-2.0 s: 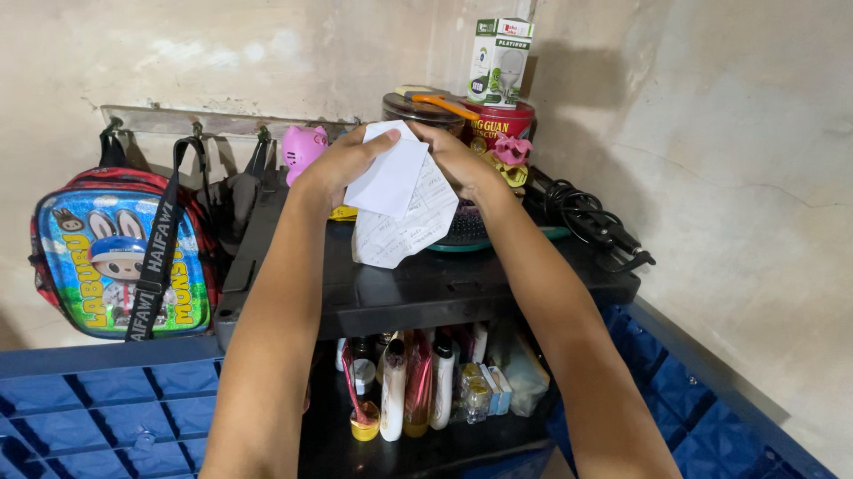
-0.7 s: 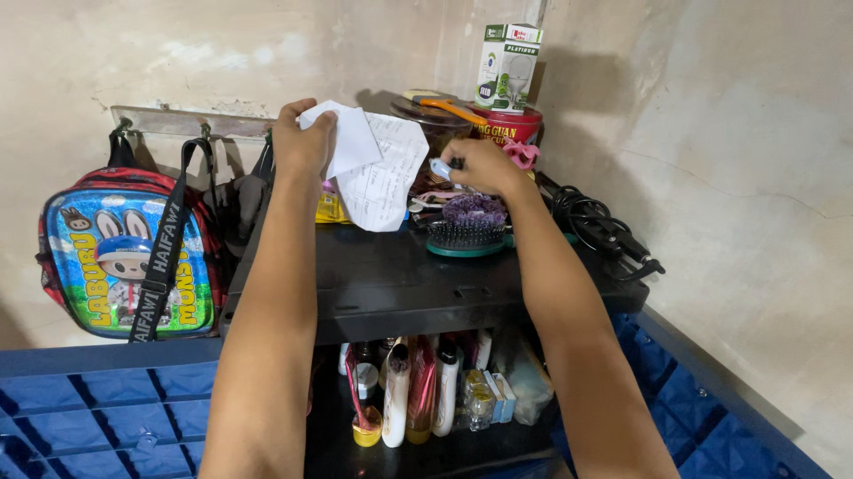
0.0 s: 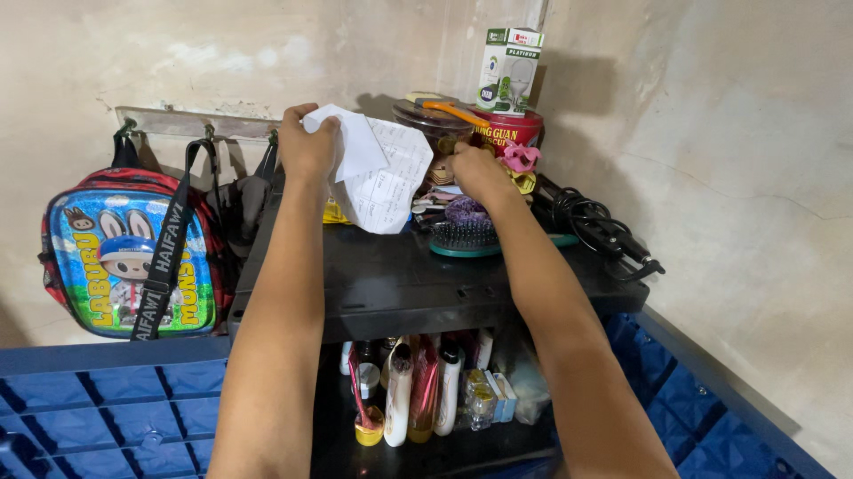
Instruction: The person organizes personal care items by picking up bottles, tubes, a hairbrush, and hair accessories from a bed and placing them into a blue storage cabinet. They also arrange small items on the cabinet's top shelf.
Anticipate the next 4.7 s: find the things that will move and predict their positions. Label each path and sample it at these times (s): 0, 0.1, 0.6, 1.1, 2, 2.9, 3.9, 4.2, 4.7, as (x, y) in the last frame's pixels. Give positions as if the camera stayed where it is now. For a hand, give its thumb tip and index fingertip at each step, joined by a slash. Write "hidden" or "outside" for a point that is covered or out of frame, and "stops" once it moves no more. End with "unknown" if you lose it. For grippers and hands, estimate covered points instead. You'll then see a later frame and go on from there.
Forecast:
folded white paper square: (350, 144) (351, 143) (379, 148) (397, 136) (389, 192) (419, 159) (396, 195) (409, 162) (363, 189)
creased white paper receipt: (386, 178) (385, 176) (405, 184) (397, 190) (334, 233) (363, 246) (358, 252) (361, 232) (340, 185)
left hand: (334, 120)/(316, 109) (331, 118)/(312, 109) (378, 123)/(351, 93) (371, 150)/(347, 134) (285, 208)/(294, 192) (336, 241)/(343, 210) (345, 253)/(334, 246) (352, 221)/(348, 203) (350, 158)/(344, 161)
right hand: (461, 173)/(452, 171) (458, 179)/(444, 171) (399, 138)/(404, 95) (413, 128)/(419, 112) (394, 172)/(384, 156) (431, 148)/(428, 118) (398, 175)/(390, 152) (419, 139)/(421, 118) (364, 165)/(370, 154)

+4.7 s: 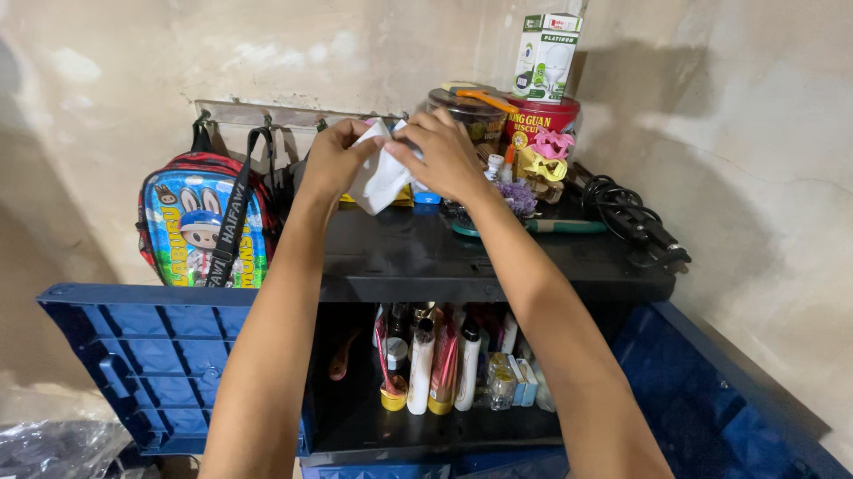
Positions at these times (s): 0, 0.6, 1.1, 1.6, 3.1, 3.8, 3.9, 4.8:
folded white paper square: (392, 170) (427, 166) (410, 137) (353, 132) (380, 178) hidden hidden hidden
creased white paper receipt: (371, 166) (391, 145) (385, 137) (340, 127) hidden hidden hidden hidden
left hand: (381, 142)/(376, 145) (377, 133)/(370, 136) (373, 101)/(382, 121) (346, 134)/(321, 122) (352, 145)/(337, 125) outside outside outside
right hand: (391, 148)/(398, 138) (422, 123)/(419, 124) (412, 130)/(416, 97) (364, 159)/(367, 137) (386, 159)/(376, 142) outside/(298, 473) outside outside

